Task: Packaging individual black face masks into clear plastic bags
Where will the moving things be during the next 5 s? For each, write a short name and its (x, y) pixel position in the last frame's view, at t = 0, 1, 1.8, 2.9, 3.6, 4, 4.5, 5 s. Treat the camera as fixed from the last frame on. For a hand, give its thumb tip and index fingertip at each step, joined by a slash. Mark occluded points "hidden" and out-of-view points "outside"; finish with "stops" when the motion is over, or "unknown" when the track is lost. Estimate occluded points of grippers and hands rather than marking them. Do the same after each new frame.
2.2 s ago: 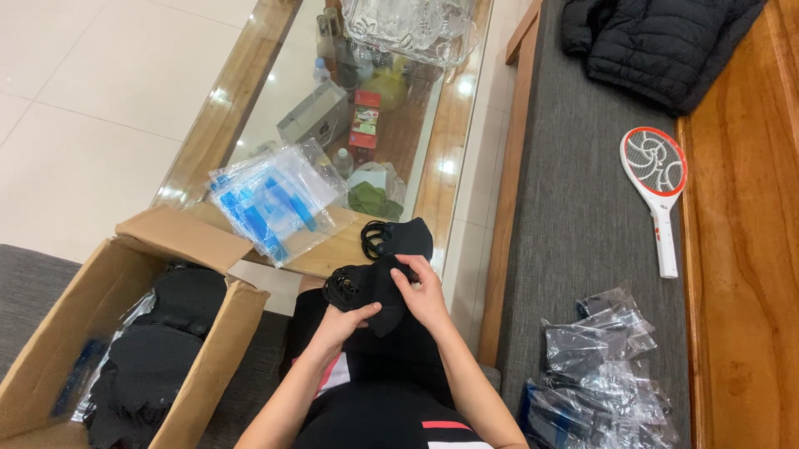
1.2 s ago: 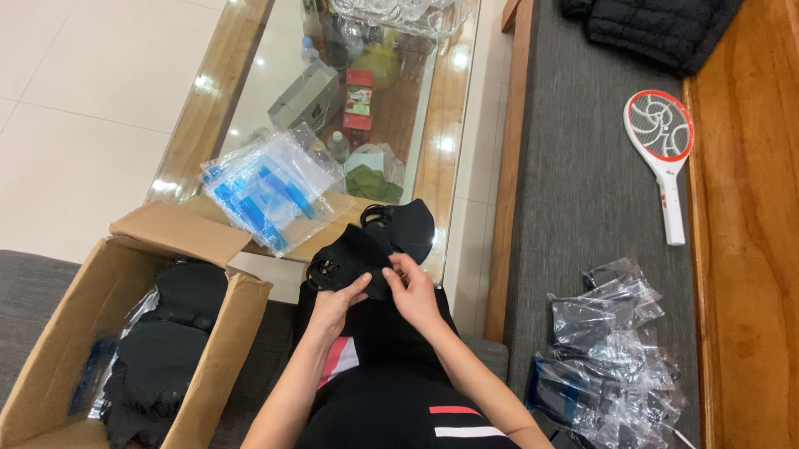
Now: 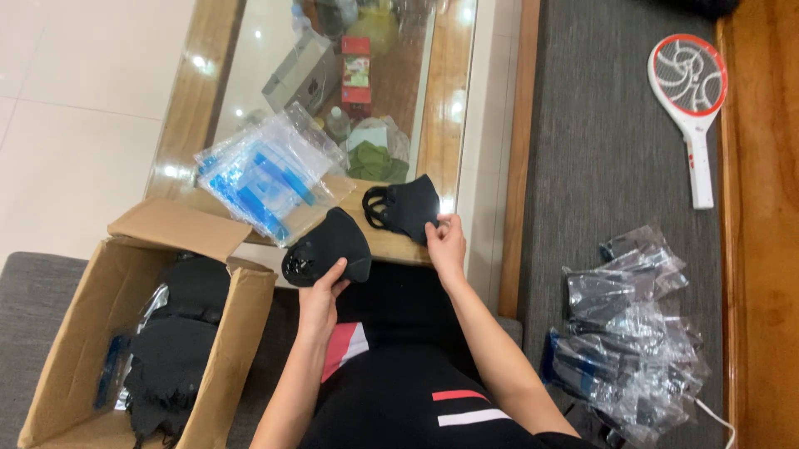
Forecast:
stack of black face masks: (328, 249) (351, 252) (364, 264) (344, 252) (321, 247) (335, 247) (347, 247) (359, 250)
black face mask: hidden hidden hidden (353, 246) (404, 205) stops
left hand: (347, 258)/(327, 247) (371, 262)/(341, 247) (387, 268)/(365, 252) (371, 258)/(353, 248) (343, 253)/(322, 242) (356, 255)/(334, 242) (369, 256)/(344, 240) (380, 257)/(352, 241)
right hand: (430, 224)/(438, 219) (393, 241)/(402, 216) (391, 241)/(385, 222) (382, 258)/(379, 249) (421, 221)/(429, 215) (424, 222)/(433, 213) (422, 224)/(436, 207) (388, 240)/(394, 217)

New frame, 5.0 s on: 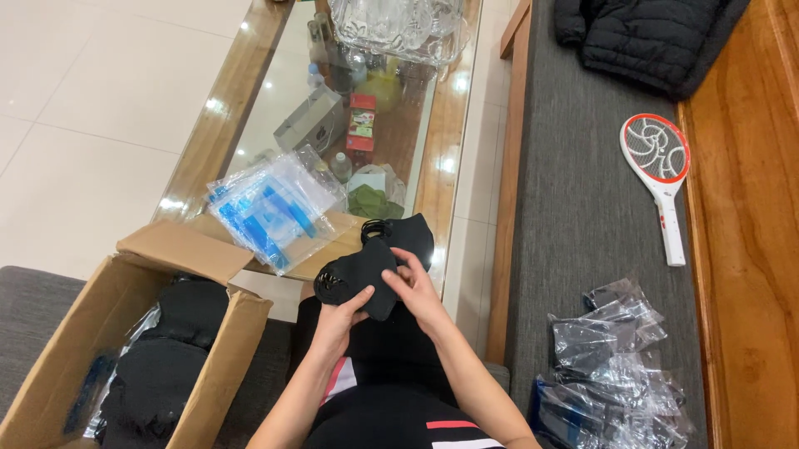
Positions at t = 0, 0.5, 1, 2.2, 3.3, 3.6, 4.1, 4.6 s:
stack of black face masks: (357, 279) (359, 285) (358, 294) (346, 282) (338, 277) (346, 279) (357, 285) (362, 298)
black face mask: hidden hidden hidden (358, 271) (404, 240) stops
left hand: (377, 286)/(351, 271) (380, 297)/(358, 282) (382, 304)/(366, 291) (372, 293)/(357, 278) (355, 292)/(340, 283) (364, 295)/(351, 283) (376, 296)/(357, 284) (383, 311)/(366, 296)
right hand: (386, 271)/(393, 250) (388, 277)/(395, 250) (389, 273)/(385, 253) (383, 288)/(384, 281) (419, 264)/(433, 254) (401, 267)/(411, 255) (379, 291)/(388, 252) (391, 276)/(388, 265)

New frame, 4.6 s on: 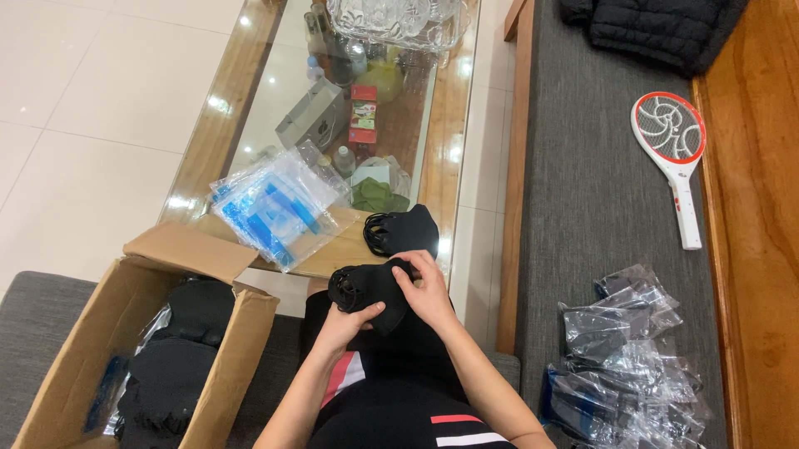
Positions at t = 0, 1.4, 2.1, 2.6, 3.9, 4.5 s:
stack of black face masks: (367, 292) (327, 276) (333, 273) (346, 274) (359, 290) (349, 280)
black face mask: (377, 287) (405, 230) stops
black face mask: hidden hidden hidden hidden (369, 285) (357, 270)
left hand: (389, 305)/(371, 290) (348, 284)/(330, 274) (355, 285)/(338, 276) (368, 286)/(346, 271) (383, 300)/(366, 287) (376, 294)/(359, 277)
right hand: (395, 269)/(391, 258) (416, 251)/(418, 251) (423, 252)/(436, 248) (421, 252)/(424, 248) (390, 273)/(391, 267) (386, 283)/(382, 278)

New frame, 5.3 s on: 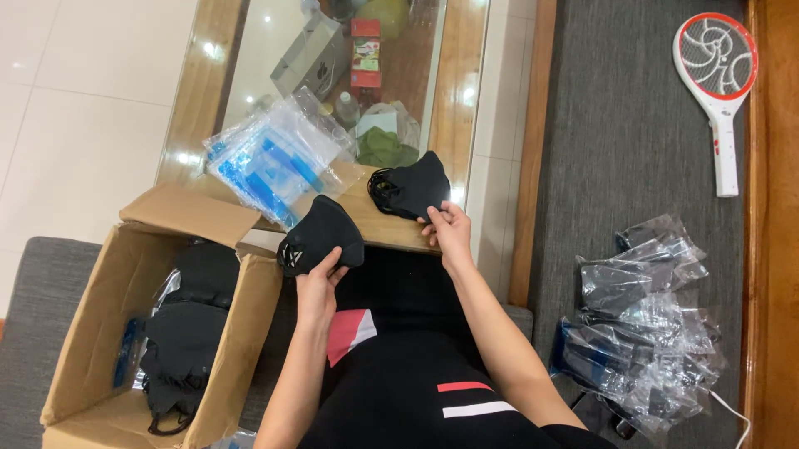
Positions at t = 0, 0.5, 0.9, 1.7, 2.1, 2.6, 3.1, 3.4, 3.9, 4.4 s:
stack of black face masks: (322, 238) (334, 239) (371, 242) (370, 256) (349, 241) (337, 244) (324, 239) (336, 238) (359, 239) (375, 256)
black face mask: hidden hidden hidden (381, 252) (357, 237) (366, 223) (411, 189) stops
left hand: (343, 244)/(331, 247) (359, 242)/(342, 254) (390, 251)/(373, 236) (391, 265)/(377, 253) (374, 247)/(359, 238) (365, 248)/(349, 242) (345, 244)/(332, 243) (357, 242)/(348, 248) (379, 250)/(360, 239) (387, 266)/(378, 251)
right hand: (430, 209)/(433, 206) (435, 211)/(446, 205) (398, 228)/(402, 205) (394, 235)/(392, 226) (384, 249)/(375, 239) (400, 226)/(401, 218) (432, 205)/(436, 199) (433, 206)/(446, 194) (409, 211)/(417, 195) (397, 232)/(391, 213)

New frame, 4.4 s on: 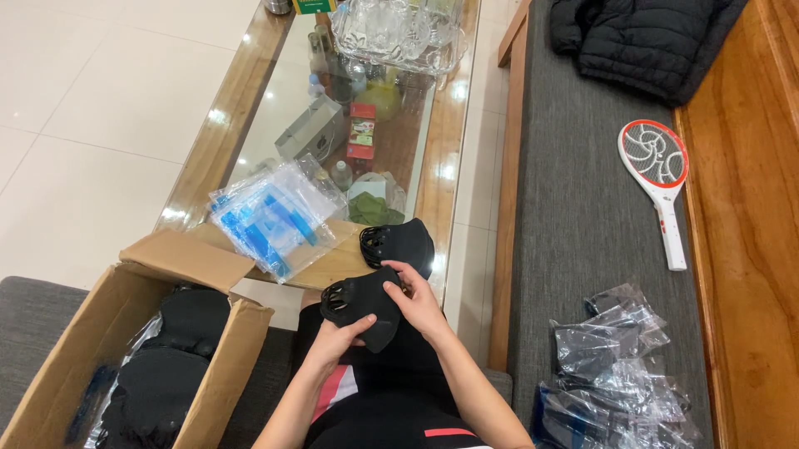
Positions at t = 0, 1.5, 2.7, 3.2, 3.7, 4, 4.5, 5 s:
stack of black face masks: (363, 306) (309, 289) (355, 292) (360, 305) (345, 291) (346, 294) (320, 288) (331, 289)
black face mask: hidden hidden hidden (371, 299) (352, 289) (355, 283) (399, 245) (401, 245)
left hand: (373, 317)/(365, 303) (329, 294)/(310, 289) (377, 299)/(355, 286) (371, 317)/(364, 304) (369, 301)/(352, 293) (370, 304)/(353, 295) (340, 293)/(323, 289) (350, 295)/(334, 289)
right hand: (386, 283)/(381, 265) (413, 264)/(416, 258) (392, 271)/(398, 253) (387, 283)/(387, 272) (374, 300)/(372, 293) (383, 293)/(376, 288) (414, 260)/(416, 254) (417, 260)/(426, 250)

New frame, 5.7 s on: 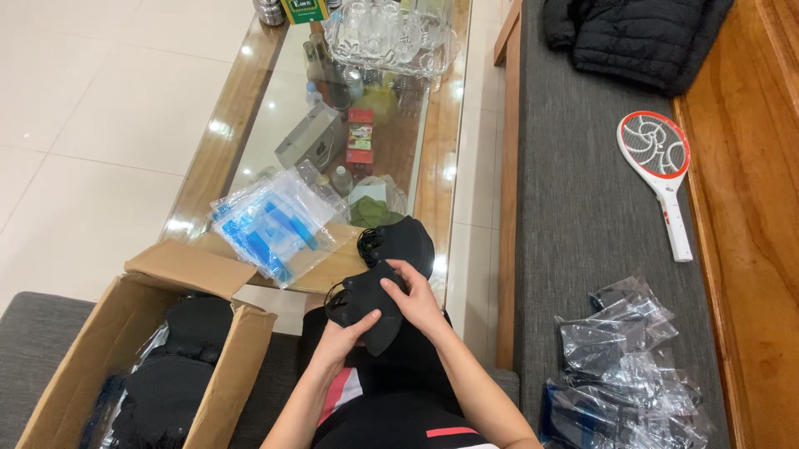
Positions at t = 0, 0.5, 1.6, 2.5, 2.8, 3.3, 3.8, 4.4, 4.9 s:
stack of black face masks: (366, 304) (359, 309) (329, 294) (329, 294) (331, 293) (335, 295) (335, 295) (352, 294) (367, 305)
black face mask: hidden (369, 303) (388, 239) (399, 243) stops
left hand: (377, 314)/(369, 298) (371, 318)/(362, 305) (348, 299)/(332, 292) (345, 298)/(335, 296) (346, 296)/(338, 297) (350, 295)/(340, 294) (350, 298)/(339, 295) (365, 299)/(351, 288) (376, 318)/(371, 305)
right hand: (384, 280)/(382, 265) (379, 287)/(379, 279) (405, 260)/(407, 254) (417, 255)/(423, 249) (417, 255)/(422, 250) (420, 255)/(424, 250) (422, 257)/(425, 253) (397, 269)/(401, 258) (388, 283)/(387, 270)

